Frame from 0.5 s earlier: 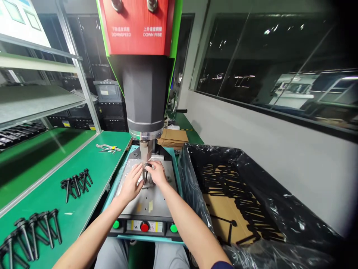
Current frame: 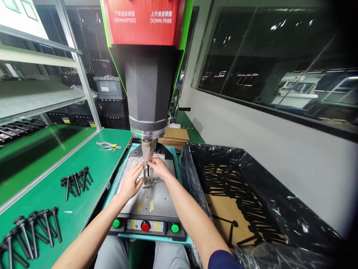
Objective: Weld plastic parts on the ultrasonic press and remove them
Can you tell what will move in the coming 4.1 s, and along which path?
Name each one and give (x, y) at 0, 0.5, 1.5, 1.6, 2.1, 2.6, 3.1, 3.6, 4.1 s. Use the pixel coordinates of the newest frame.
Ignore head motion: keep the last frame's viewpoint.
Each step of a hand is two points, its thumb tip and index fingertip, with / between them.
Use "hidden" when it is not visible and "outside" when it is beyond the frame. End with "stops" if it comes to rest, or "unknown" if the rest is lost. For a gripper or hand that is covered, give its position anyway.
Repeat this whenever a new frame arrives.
black plastic stem with round head: (148, 170) (147, 172) (147, 172) (147, 172) (147, 172) (147, 172) (147, 172) (148, 172) (155, 190)
left hand: (142, 177)/(145, 165) (142, 180)/(144, 179) (115, 220)/(108, 220) (116, 221)/(109, 220) (115, 224)/(110, 218) (124, 209)/(122, 203) (148, 185)/(148, 171) (147, 176)/(145, 162) (146, 184)/(149, 179)
right hand: (148, 162)/(148, 165) (162, 176)/(161, 174) (177, 227)/(185, 217) (177, 227)/(185, 217) (178, 229)/(183, 216) (174, 215)/(176, 207) (157, 181)/(156, 178) (148, 165)/(146, 161) (159, 176)/(160, 176)

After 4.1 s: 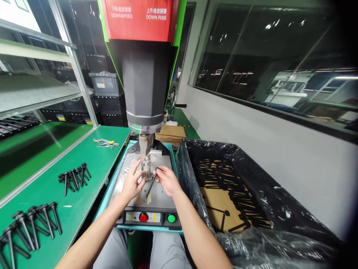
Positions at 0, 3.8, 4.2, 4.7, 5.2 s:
black plastic stem with round head: hidden outside (110, 261) (121, 252) (138, 218)
small black plastic cap: hidden (85, 234) (98, 246) (114, 238) (138, 215)
left hand: (144, 177)/(146, 173) (93, 233)/(97, 226) (102, 253)/(104, 240) (118, 241)/(117, 229) (140, 219)/(140, 207)
right hand: (156, 169)/(157, 170) (145, 253)/(151, 259) (115, 264)/outside (121, 257)/(124, 266) (138, 222)/(137, 211)

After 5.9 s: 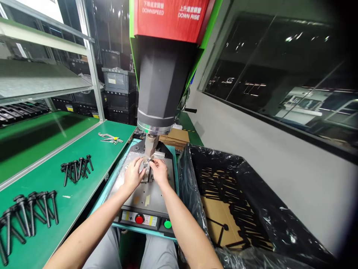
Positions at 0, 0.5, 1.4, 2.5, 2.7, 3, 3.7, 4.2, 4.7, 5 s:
clear plastic film sheet: (145, 160) (145, 159) (155, 162) (152, 165) stops
left hand: (144, 168)/(143, 160) (142, 160)/(143, 160) (129, 179)/(128, 167) (130, 177)/(134, 172) (130, 176)/(133, 171) (126, 187)/(122, 172) (109, 210)/(106, 200) (110, 213)/(106, 201) (112, 206)/(107, 198) (141, 193)/(143, 183)
right hand: (151, 162)/(151, 161) (147, 161)/(150, 158) (177, 150)/(180, 150) (180, 170)/(180, 171) (180, 170)/(180, 172) (187, 178)/(187, 180) (172, 223)/(179, 215) (172, 226)/(177, 215) (171, 220)/(173, 213) (153, 195)/(151, 190)

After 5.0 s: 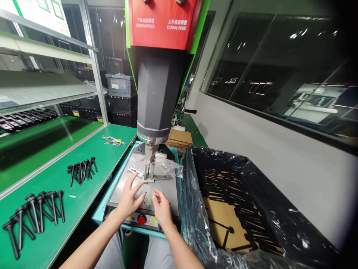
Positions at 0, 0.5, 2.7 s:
black plastic stem with round head: (149, 170) (149, 175) (75, 225)
left hand: (143, 192)/(144, 183) (145, 178)/(147, 165) (83, 230)/(90, 224)
right hand: (154, 195)/(153, 190) (154, 172)/(150, 168) (72, 232)/(76, 220)

